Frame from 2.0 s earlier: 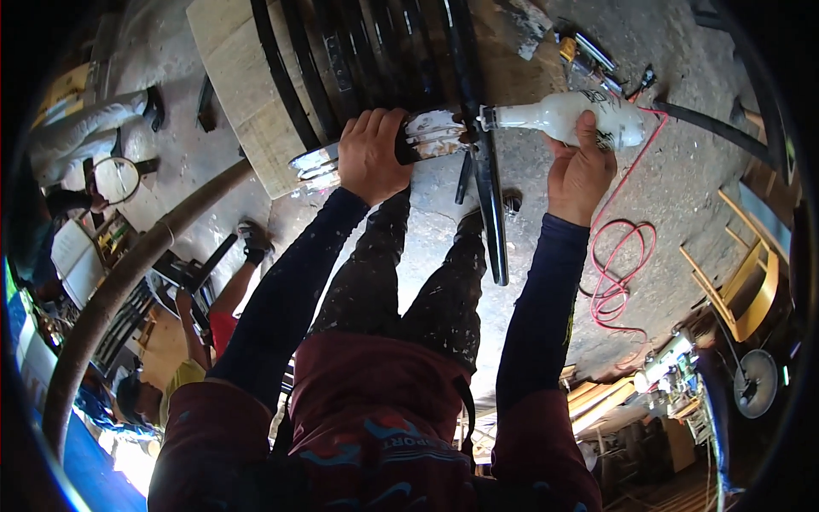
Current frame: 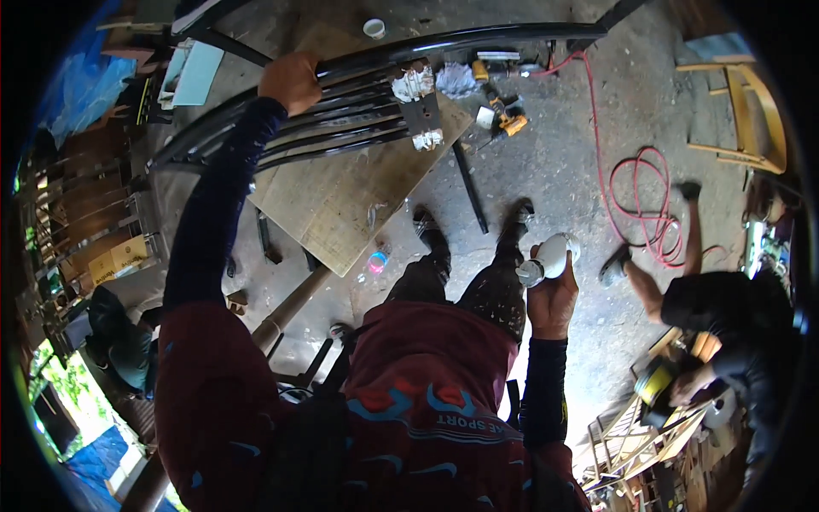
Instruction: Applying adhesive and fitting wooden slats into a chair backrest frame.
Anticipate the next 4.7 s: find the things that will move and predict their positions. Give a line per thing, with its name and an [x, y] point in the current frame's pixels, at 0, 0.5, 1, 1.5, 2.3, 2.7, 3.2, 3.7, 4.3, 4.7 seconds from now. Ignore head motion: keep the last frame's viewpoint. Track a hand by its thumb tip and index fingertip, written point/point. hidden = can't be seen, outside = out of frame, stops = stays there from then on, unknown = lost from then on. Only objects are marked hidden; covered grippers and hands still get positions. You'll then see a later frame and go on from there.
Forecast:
black slatted chair backrest: [326, 118] [316, 148] [320, 150] [318, 150] [315, 146] [316, 154] stops
white glue bottle: [550, 257] [613, 26] [508, 0] outside outside outside outside outside outside [478, 6]
left hand: [315, 81]/[319, 68] [335, 104]/[333, 90] [351, 86]/[348, 74] [351, 75]/[350, 64] [338, 82]/[331, 70] [349, 80]/[339, 71] [347, 75]/[339, 61] [343, 79]/[335, 65] [341, 78]/[331, 64] [335, 89]/[330, 76]
right hand: [575, 258]/[559, 241] [607, 20]/[605, 11] outside outside outside outside outside outside outside [466, 6]/outside

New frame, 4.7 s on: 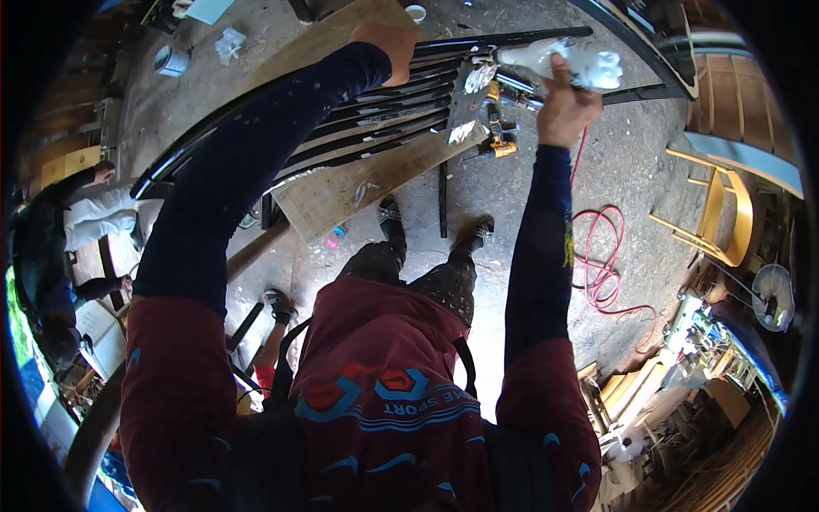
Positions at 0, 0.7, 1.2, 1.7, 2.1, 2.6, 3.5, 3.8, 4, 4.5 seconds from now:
black slatted chair backrest: [343, 118] [372, 137] [366, 142] [365, 126] [318, 169] [354, 133] [372, 136] [386, 133] stops
white glue bottle: [566, 61] [491, 150] [580, 160] [520, 177] [468, 125] [473, 105] stops
left hand: [396, 62]/[395, 47] [372, 107]/[378, 93] [356, 116]/[360, 102] [343, 97]/[351, 85] [253, 135]/[255, 96] [300, 107]/[306, 92] [395, 90]/[390, 80] [416, 85]/[412, 76] [418, 88]/[415, 79] [422, 89]/[419, 75]
right hand: [558, 58]/[572, 56] [503, 159]/[494, 146] [583, 157]/[581, 138] [529, 161]/[533, 167] [462, 122]/[475, 124] [500, 103]/[498, 102] [481, 91]/[494, 72] [502, 107]/[502, 69] [508, 110]/[501, 73] [523, 105]/[515, 76]

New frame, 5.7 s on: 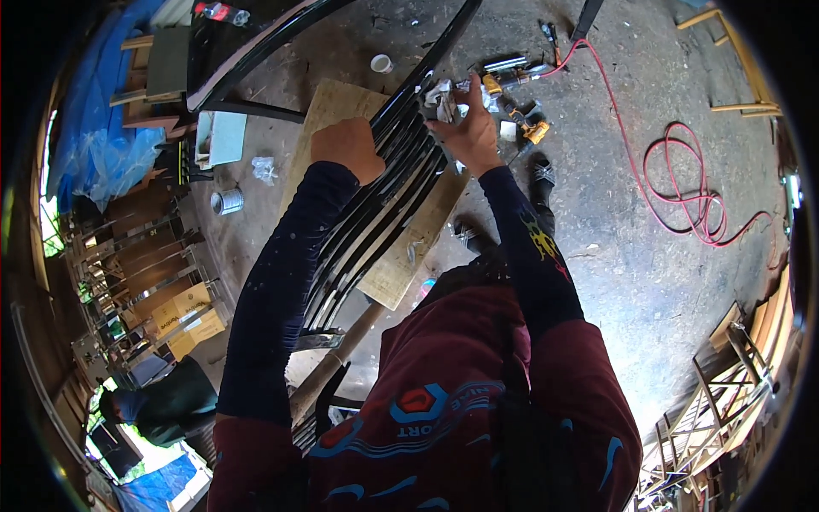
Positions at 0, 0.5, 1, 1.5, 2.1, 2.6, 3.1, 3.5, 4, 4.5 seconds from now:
black slatted chair backrest: [369, 211] [368, 210] [364, 209] [362, 211] [365, 216] [357, 226] [354, 226] [354, 225] [358, 211] [357, 210]
left hand: [368, 157]/[356, 145] [366, 156]/[355, 145] [361, 161]/[350, 148] [355, 166]/[344, 153] [353, 174]/[345, 165] [345, 176]/[337, 168] stops
right hand: [430, 124]/[476, 73] [446, 119]/[434, 86] [443, 115]/[439, 78] [428, 124]/[423, 79] [428, 119]/[425, 83] [392, 137]/[402, 100] [381, 151]/[415, 98] [410, 138]/[416, 87] [453, 123]/[415, 102] [438, 137]/[407, 110]

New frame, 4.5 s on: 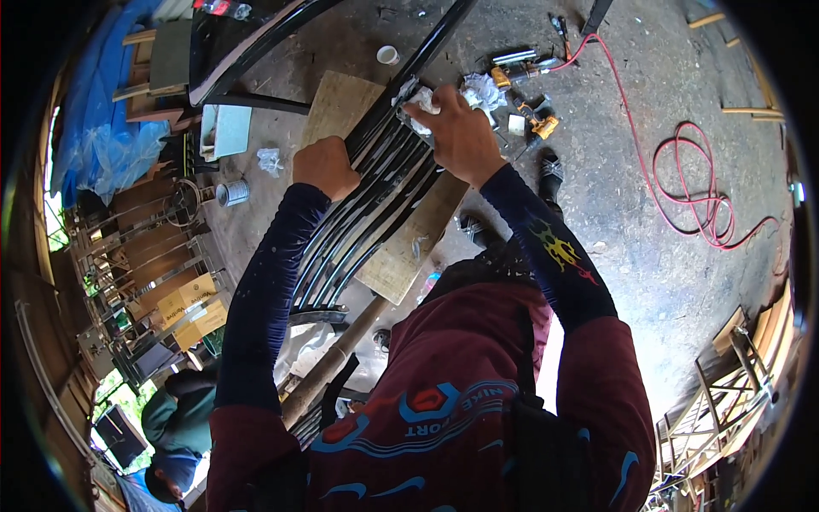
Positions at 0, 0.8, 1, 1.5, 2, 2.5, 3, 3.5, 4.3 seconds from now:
black slatted chair backrest: [361, 205] [358, 209] [358, 212] [354, 217] [354, 218] [352, 210] [349, 213] [354, 210] [358, 221]
left hand: [346, 169]/[336, 162] [341, 174]/[333, 167] [340, 172]/[332, 164] [339, 176]/[332, 168] [340, 175]/[329, 172] [340, 173]/[332, 165] [332, 186]/[329, 180] [344, 186]/[350, 179] [453, 152]/[406, 163]
right hand: [445, 132]/[412, 104] [435, 127]/[435, 83] [407, 121]/[415, 89] [379, 115]/[383, 99] [363, 167]/[397, 114] [386, 139]/[410, 87] [432, 158]/[458, 110] [436, 187]/[446, 137] [447, 115]/[410, 124]

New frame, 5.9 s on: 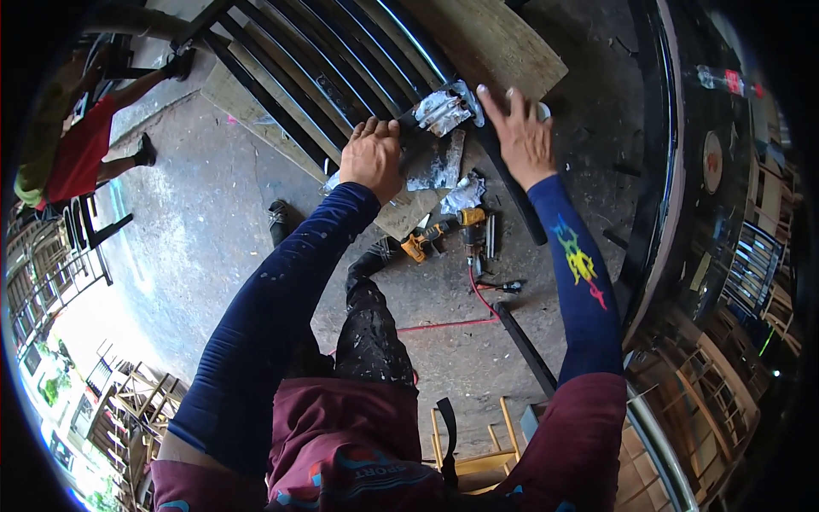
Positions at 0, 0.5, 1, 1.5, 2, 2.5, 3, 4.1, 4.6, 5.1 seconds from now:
black slatted chair backrest: [335, 58] [344, 79] [352, 116] [313, 85] [320, 103] [348, 89] [340, 103] [319, 70] stops
left hand: [390, 161]/[392, 123] [390, 161]/[391, 116] [365, 118]/[372, 108] [383, 109]/[397, 98] [269, 133]/[260, 104] [327, 123]/[339, 123] [330, 127]/[340, 127] [310, 189]/[338, 168] [346, 263]/[349, 257] [387, 194]/[390, 185]
right hand: [511, 120]/[485, 90] [477, 219]/[493, 180] [393, 236]/[386, 202] [374, 213]/[347, 177] [345, 194]/[345, 155] [359, 156]/[368, 150] [351, 205]/[348, 189] [381, 308]/[398, 277] [424, 297]/[450, 282] [441, 196]/[438, 178]

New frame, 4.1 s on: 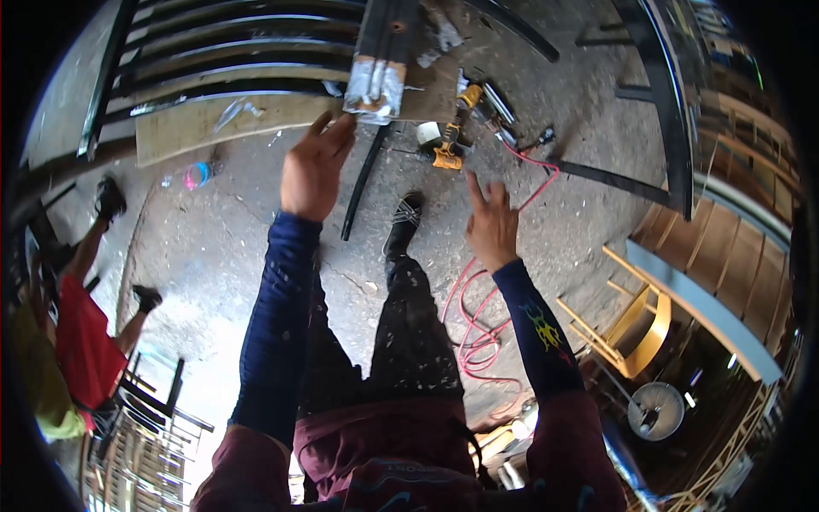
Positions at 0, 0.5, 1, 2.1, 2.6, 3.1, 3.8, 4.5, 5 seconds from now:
crumpled white rag: [444, 82] [444, 82] [444, 82] [434, 104] [424, 114] [295, 202] [328, 134] stops
long curved black chair leg: [379, 141] [379, 141] [379, 141] [379, 141] [379, 141] [379, 141] [379, 141] [382, 237] [341, 198]
left hand: [327, 144]/[336, 113] [405, 214]/[401, 209] [386, 135]/[382, 127] [414, 105]/[411, 98] [417, 102]/[420, 99] [288, 188]/[284, 189] [364, 235]/[364, 237] [333, 249]/[337, 250] [308, 206]/[288, 203]
right hand: [477, 217]/[473, 171] [493, 193]/[505, 163] [433, 102]/[418, 88] [442, 92]/[434, 89] [434, 134]/[418, 107] [447, 119]/[435, 107] [418, 75]/[387, 76] [468, 170]/[447, 145] [512, 205]/[489, 175]

